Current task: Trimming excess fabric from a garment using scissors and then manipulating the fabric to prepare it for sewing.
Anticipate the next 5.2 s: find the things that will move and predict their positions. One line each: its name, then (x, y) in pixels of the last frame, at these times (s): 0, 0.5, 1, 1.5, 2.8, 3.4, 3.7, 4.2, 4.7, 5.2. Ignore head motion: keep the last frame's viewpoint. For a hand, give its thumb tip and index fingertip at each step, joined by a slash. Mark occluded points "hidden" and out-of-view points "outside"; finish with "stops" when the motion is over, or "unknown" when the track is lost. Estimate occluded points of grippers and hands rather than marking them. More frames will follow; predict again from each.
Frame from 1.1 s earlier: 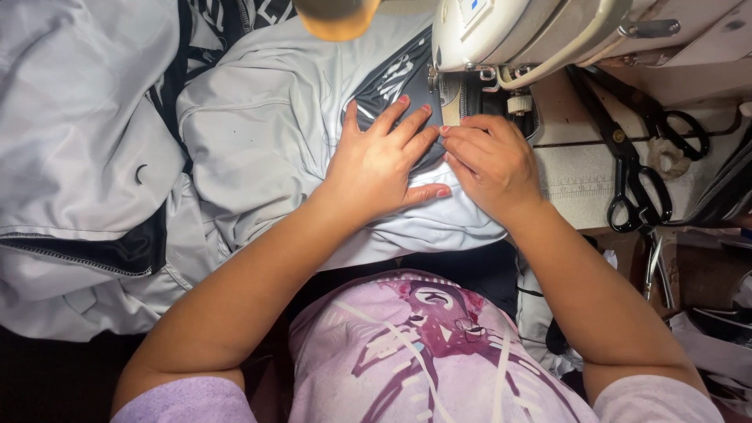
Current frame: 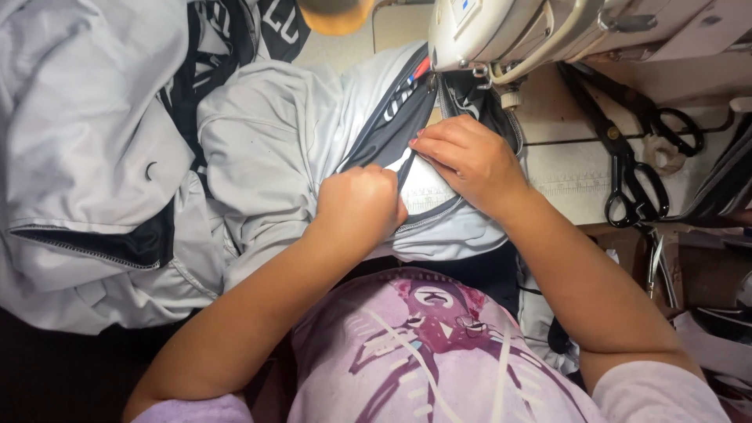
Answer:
light gray jacket with dark panel and zipper: (347, 147) (352, 142) (351, 141) (344, 132) (351, 142) (345, 139) (340, 128) (337, 124) (347, 120) (351, 133)
left hand: (396, 199)/(383, 195) (458, 194)/(456, 124) (443, 208)/(441, 147) (443, 174)/(438, 114) (441, 211)/(440, 139) (448, 211)/(441, 151) (448, 180)/(441, 119) (442, 156)/(437, 98) (383, 180)/(402, 145) (453, 195)/(445, 128)
right hand: (419, 150)/(416, 148) (435, 189)/(437, 167) (444, 171)/(444, 167) (448, 135)/(445, 134) (444, 198)/(447, 191) (448, 189)/(455, 183) (454, 150)/(457, 154) (460, 128)/(451, 122) (487, 165)/(488, 151) (455, 171)/(456, 162)

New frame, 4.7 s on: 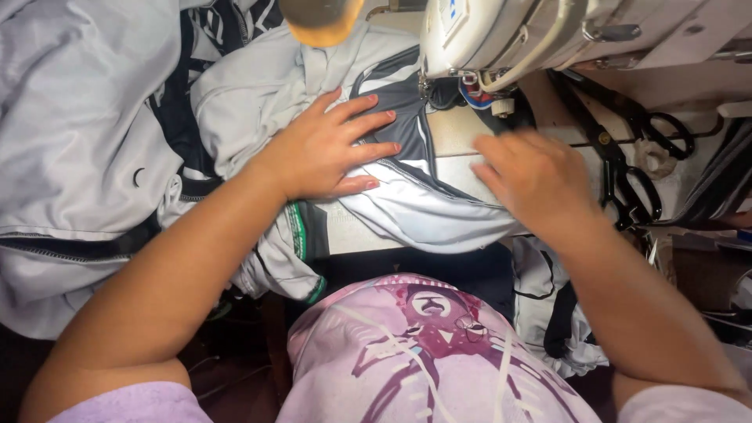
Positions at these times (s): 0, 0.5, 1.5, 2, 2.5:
light gray jacket with dark panel and zipper: (341, 123) (345, 136) (335, 132) (329, 111) (340, 118)
left hand: (377, 183)/(396, 148) (447, 198)/(439, 132) (440, 172)/(433, 112) (375, 152)/(395, 106) (295, 178)/(291, 106)
right hand: (481, 168)/(482, 154) (449, 174)/(450, 165) (439, 144)/(443, 142) (494, 118)/(506, 97) (473, 125)/(462, 95)

